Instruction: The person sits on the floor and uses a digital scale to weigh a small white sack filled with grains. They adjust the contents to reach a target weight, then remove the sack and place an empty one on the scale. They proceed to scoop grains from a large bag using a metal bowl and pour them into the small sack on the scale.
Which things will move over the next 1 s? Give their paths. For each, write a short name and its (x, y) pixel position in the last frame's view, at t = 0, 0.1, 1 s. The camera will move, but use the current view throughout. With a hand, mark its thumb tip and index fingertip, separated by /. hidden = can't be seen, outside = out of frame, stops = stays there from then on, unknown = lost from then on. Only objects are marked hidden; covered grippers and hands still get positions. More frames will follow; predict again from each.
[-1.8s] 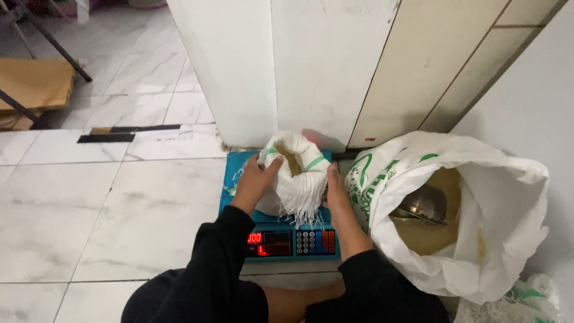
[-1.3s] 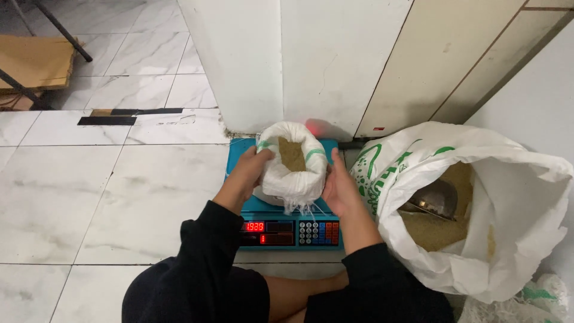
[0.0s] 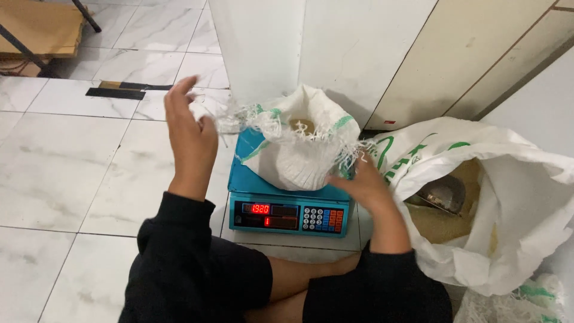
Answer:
small white woven sack of grain: (300, 144) (301, 144) (313, 159)
left hand: (208, 120)/(206, 86) (225, 143)/(218, 110) (287, 212)/(296, 188)
right hand: (325, 180)/(357, 152) (305, 184)/(338, 159) (298, 147)/(325, 139)

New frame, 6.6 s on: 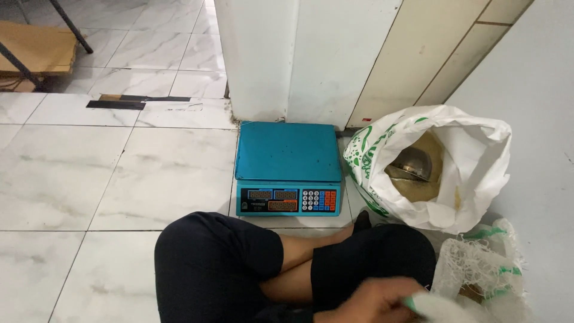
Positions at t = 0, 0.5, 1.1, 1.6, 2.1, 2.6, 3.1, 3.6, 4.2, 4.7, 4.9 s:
white woven sack with green stripe: (439, 310) (321, 110) (308, 178) (285, 193) (282, 164) (304, 205) (283, 277) (289, 278) (278, 262) (286, 251) (291, 255)
left hand: (417, 314)/(428, 304) (262, 98)/(256, 77) (270, 196)/(290, 190) (285, 176)/(262, 168) (264, 155)/(264, 146) (260, 215)/(263, 196) outside/(253, 281) (226, 306)/(234, 294) (209, 297)/(230, 271) (236, 280)/(221, 248) (227, 290)/(233, 272)

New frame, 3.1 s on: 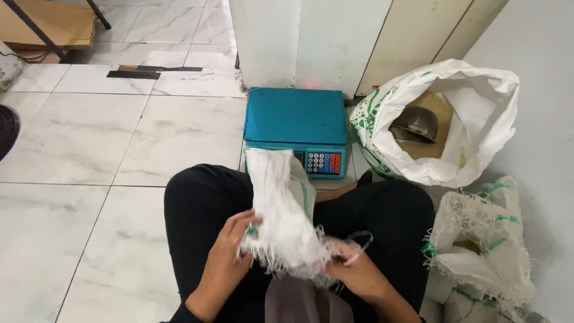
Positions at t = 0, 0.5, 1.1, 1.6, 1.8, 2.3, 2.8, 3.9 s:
white woven sack with green stripe: (285, 220) (293, 228) (282, 209) (289, 199) (294, 203) (300, 228) (283, 232) (317, 183)
left hand: (251, 257)/(258, 221) (234, 246)/(242, 237) (218, 231)/(238, 218) (243, 221)/(230, 193) (235, 229)/(240, 213) (238, 230)/(251, 227) (204, 224)/(210, 233) (274, 175)/(284, 170)
right hand: (316, 265)/(309, 247) (368, 247)/(360, 246) (337, 237)/(339, 202) (373, 219)/(369, 199) (369, 218)/(370, 211) (364, 234)/(348, 215) (360, 223)/(364, 235) (353, 197)/(344, 189)

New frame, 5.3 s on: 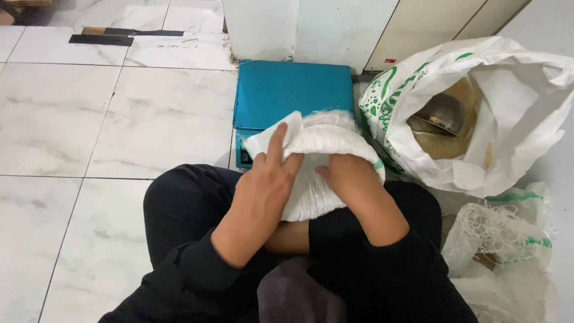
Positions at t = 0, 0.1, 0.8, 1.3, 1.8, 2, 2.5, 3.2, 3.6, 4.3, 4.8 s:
white woven sack with green stripe: (316, 161) (318, 154) (316, 159) (322, 148) (312, 159) (311, 163) (306, 171) (304, 168) (307, 135) (303, 136) (306, 131)
left hand: (271, 169)/(291, 159) (263, 168)/(285, 162) (279, 176)/(296, 174) (277, 150)/(295, 135) (283, 150)/(297, 146) (256, 156)/(253, 143) (246, 162)/(259, 163) (266, 173)/(244, 148) (254, 147)/(266, 144) (262, 145)/(287, 110) (252, 133)/(283, 95)
right hand: (319, 169)/(330, 156) (321, 170)/(337, 160) (311, 159)/(314, 150) (299, 177)/(305, 148) (345, 164)/(346, 162) (360, 164)/(361, 153) (364, 166)/(354, 156) (372, 147)/(347, 147) (351, 132)/(362, 108) (313, 150)/(322, 120) (319, 161)/(323, 108)

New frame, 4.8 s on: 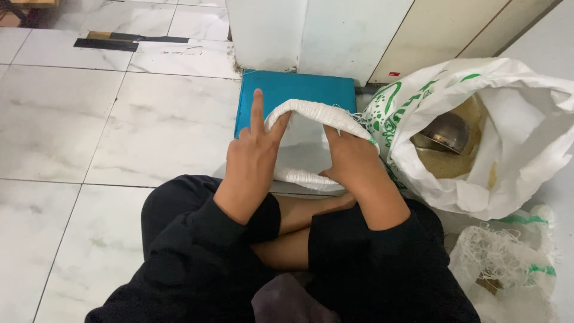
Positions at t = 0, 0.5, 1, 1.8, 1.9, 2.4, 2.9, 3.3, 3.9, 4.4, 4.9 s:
white woven sack with green stripe: (309, 145) (310, 124) (298, 114) (303, 108) (303, 107) (304, 112) (302, 111) (301, 112) (304, 110) (302, 105) (303, 105)
metal bowl: (443, 133) (443, 133) (443, 133) (443, 133) (443, 133) (443, 133) (443, 133) (443, 133) (440, 131) (463, 112) hidden
left hand: (254, 146)/(287, 109) (268, 111)/(299, 80) (263, 108)/(272, 74) (279, 107)/(278, 70) (281, 107)/(279, 69) (280, 113)/(276, 74) (281, 113)/(277, 73) (283, 116)/(279, 75) (284, 116)/(280, 74) (280, 115)/(281, 67) (280, 116)/(281, 67)
right hand: (322, 176)/(327, 122) (304, 120)/(302, 122) (303, 126)/(304, 129) (350, 165)/(344, 140) (352, 182)/(352, 155) (350, 187)/(346, 163) (348, 188)/(339, 169) (442, 165)/(449, 145) (442, 149)/(443, 109) (465, 117)/(474, 105) (442, 118)/(444, 117)

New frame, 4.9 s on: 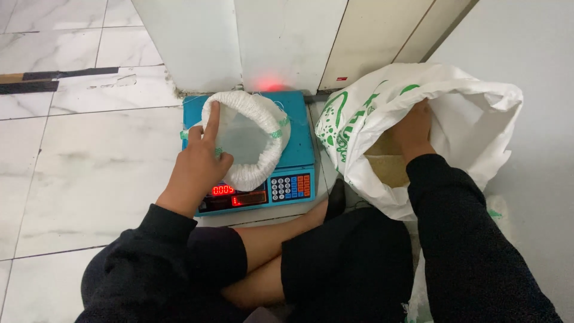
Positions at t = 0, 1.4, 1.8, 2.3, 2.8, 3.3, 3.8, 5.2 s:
white woven sack with green stripe: (247, 139) (245, 141) (245, 140) (248, 131) (250, 128) (249, 136) stops
metal bowl: hidden (403, 131) (428, 131) (451, 141) (308, 87) (266, 80) (255, 95) (241, 87)
left hand: (223, 156)/(214, 103) (227, 156)/(216, 105) (229, 154)/(218, 104) (235, 139)/(221, 92) (244, 126)/(228, 84) (242, 121)/(227, 86) (237, 121)/(226, 89) (242, 122)/(225, 86)
right hand: (392, 119)/(394, 117) (413, 141)/(413, 126) (442, 148)/(436, 122) (479, 132)/(449, 115) (335, 87)/(330, 82) (291, 71)/(289, 49) (280, 78)/(277, 65) (269, 87)/(259, 50)

